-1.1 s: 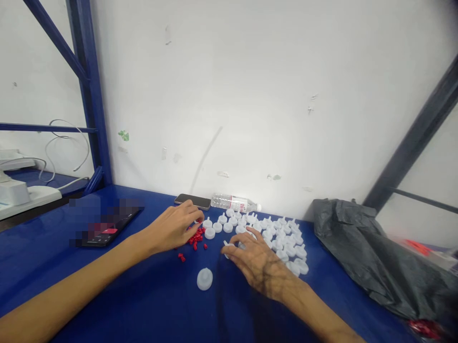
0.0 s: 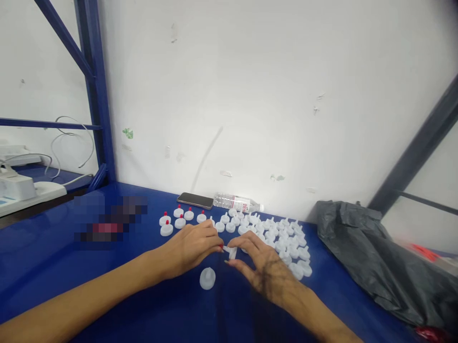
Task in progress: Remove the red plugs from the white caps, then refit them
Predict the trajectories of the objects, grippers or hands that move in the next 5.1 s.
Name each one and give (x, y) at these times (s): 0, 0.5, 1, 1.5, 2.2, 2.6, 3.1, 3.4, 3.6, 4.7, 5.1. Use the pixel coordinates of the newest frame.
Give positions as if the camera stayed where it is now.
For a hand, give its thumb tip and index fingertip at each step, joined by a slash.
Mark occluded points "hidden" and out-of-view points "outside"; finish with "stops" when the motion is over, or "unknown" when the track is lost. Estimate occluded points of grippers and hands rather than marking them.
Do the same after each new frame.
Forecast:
white nozzle cap: (231, 252) (230, 258) (230, 254) (229, 256) (205, 216) (194, 220) hidden hidden hidden hidden (192, 221)
white nozzle cap: hidden hidden hidden hidden hidden hidden (248, 246) (246, 246) (243, 247) (243, 244) (238, 252)
small red plug: (221, 249) (221, 255) hidden hidden hidden hidden hidden hidden hidden hidden (193, 214)
small red plug: hidden hidden hidden hidden hidden hidden hidden hidden hidden (208, 227) (229, 251)
left hand: (221, 247)/(220, 248) (218, 251)/(214, 265) (225, 251)/(219, 270) (229, 254)/(219, 269) (204, 209)/(202, 213) (192, 214)/(194, 218) (195, 216)/(196, 220) (197, 223)/(196, 229) (199, 229)/(196, 232) (209, 226)/(210, 226) (227, 251)/(230, 251)
right hand: (232, 262)/(227, 247) (233, 265)/(220, 255) (236, 262)/(220, 253) (237, 268)/(224, 256) (250, 245)/(236, 238) (249, 249)/(233, 248) (251, 232)/(246, 231) (247, 238)/(248, 242) (245, 243)/(245, 244) (234, 249)/(239, 237) (229, 259)/(238, 247)

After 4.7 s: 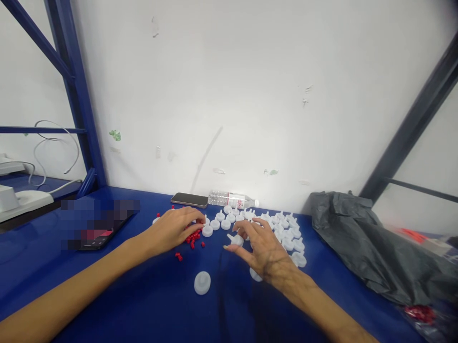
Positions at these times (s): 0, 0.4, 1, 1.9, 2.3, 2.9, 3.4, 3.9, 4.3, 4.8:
white nozzle cap: (236, 241) (231, 249) (231, 250) (230, 248) (226, 249) (226, 253) (201, 226) (165, 238) hidden hidden
small red plug: (201, 227) (222, 249) (222, 249) (218, 245) (215, 249) (216, 253) hidden hidden hidden hidden
left hand: (202, 225)/(204, 225) (220, 249)/(223, 249) (218, 250)/(228, 247) (218, 247)/(216, 250) (216, 249)/(209, 259) (215, 251)/(210, 264) (198, 217)/(194, 226) (167, 226)/(161, 233) (170, 230)/(171, 231) (170, 233)/(171, 239)
right hand: (228, 247)/(233, 234) (223, 257)/(230, 244) (222, 257)/(231, 247) (225, 258)/(227, 246) (225, 262)/(224, 244) (225, 264)/(224, 251) (236, 241)/(229, 228) (236, 244)/(225, 237) (232, 248)/(222, 243) (197, 329)/(186, 296)

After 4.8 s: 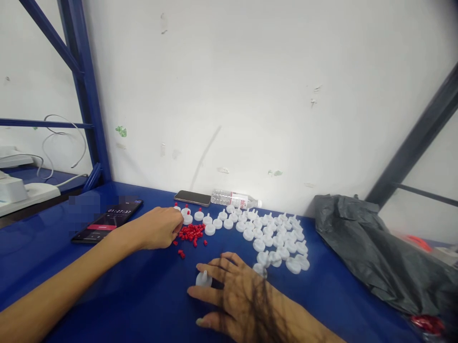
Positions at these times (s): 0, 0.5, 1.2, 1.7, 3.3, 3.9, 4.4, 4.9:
white nozzle cap: (204, 280) (221, 254) (225, 252) (231, 246) (229, 257) (226, 260) (226, 256) (223, 248)
left hand: (173, 230)/(174, 236) (207, 228)/(209, 230) (214, 246)/(223, 250) (217, 243)/(225, 239) (214, 256)/(213, 266) unknown
right hand: (200, 326)/(189, 293) (218, 272)/(209, 269) (220, 265)/(219, 267) (229, 253)/(228, 246) (227, 271)/(229, 270) (222, 270)/(232, 276) (221, 269)/(226, 271) (221, 258)/(223, 257)

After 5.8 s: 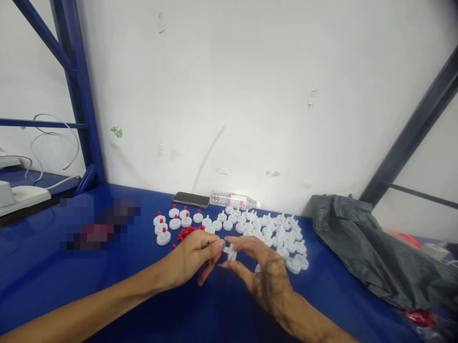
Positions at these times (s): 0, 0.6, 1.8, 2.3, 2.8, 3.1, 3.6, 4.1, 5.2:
white nozzle cap: (231, 252) (232, 245) (231, 247) (232, 252) (228, 254) (224, 255) (180, 222) (177, 226) (177, 225)
left hand: (228, 243)/(212, 266) (225, 243)/(213, 261) (224, 240)/(209, 259) (222, 248)/(219, 252) (218, 247)/(210, 260) (217, 246)/(210, 258) (181, 214)/(172, 223) (177, 217)/(175, 223) (181, 226)/(181, 230)
right hand: (226, 264)/(227, 248) (227, 254)/(226, 235) (222, 258)/(228, 243) (233, 233)/(225, 251) (229, 238)/(220, 250) (226, 246)/(221, 247) (237, 236)/(225, 247) (237, 237)/(224, 249) (244, 228)/(234, 239)

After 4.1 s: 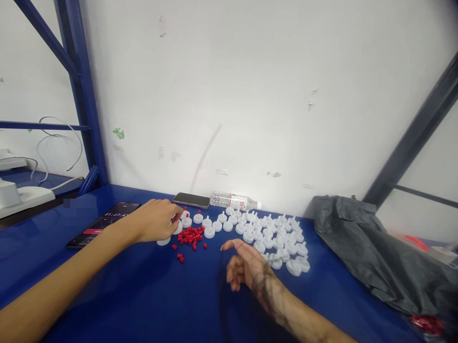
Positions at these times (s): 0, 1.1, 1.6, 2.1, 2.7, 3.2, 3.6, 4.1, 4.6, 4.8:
white nozzle cap: hidden (260, 279) (260, 279) (260, 279) (254, 285) (214, 247) (202, 245) (202, 245) (223, 256) (227, 252)
small red plug: hidden hidden hidden hidden hidden hidden hidden (206, 235) (217, 243) (218, 242)
left hand: (177, 217)/(175, 224) (181, 227)/(180, 231) (170, 244)/(175, 246) (186, 233)/(186, 234) (199, 238)/(198, 241) (199, 241)/(198, 243) (202, 239)/(204, 241) (203, 238)/(205, 242) (218, 246)/(220, 247) (217, 244)/(220, 245)
right hand: (236, 238)/(223, 250) (243, 229)/(234, 240) (250, 224)/(244, 234) (245, 233)/(241, 253) (242, 235)/(240, 255) (241, 234)/(229, 256) (242, 230)/(236, 224) (226, 253)/(223, 242) (218, 260)/(218, 251) (220, 256)/(220, 247)

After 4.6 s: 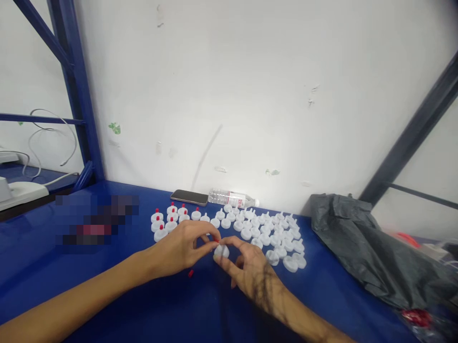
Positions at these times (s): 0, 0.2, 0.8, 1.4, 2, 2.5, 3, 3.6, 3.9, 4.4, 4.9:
white nozzle cap: (221, 252) (225, 249) (225, 247) (230, 237) (225, 251) (225, 254) (209, 223) (160, 208) stops
small red plug: (215, 240) (216, 239) (214, 240) (223, 249) (222, 265) (220, 268) hidden hidden hidden (158, 201) (158, 201)
small red plug: (190, 273) (190, 273) (190, 273) (190, 273) (190, 273) (190, 273) (190, 273) (190, 273) (190, 273) (190, 273) (208, 249)
left hand: (216, 243)/(218, 244) (215, 241)/(217, 242) (217, 242)/(220, 239) (220, 249)/(222, 239) (218, 269)/(232, 237) (216, 274)/(233, 242) (206, 216)/(210, 217) (159, 203)/(158, 205) (175, 195)/(175, 199) (198, 284)/(201, 273) (203, 253)/(208, 253)
right hand: (216, 257)/(216, 248) (217, 252)/(218, 244) (217, 251)/(217, 239) (220, 252)/(221, 227) (215, 269)/(214, 253) (216, 270)/(215, 264) (217, 253)/(213, 239) (235, 236)/(228, 233) (241, 233)/(242, 240) (222, 262)/(227, 246) (226, 260)/(221, 239)

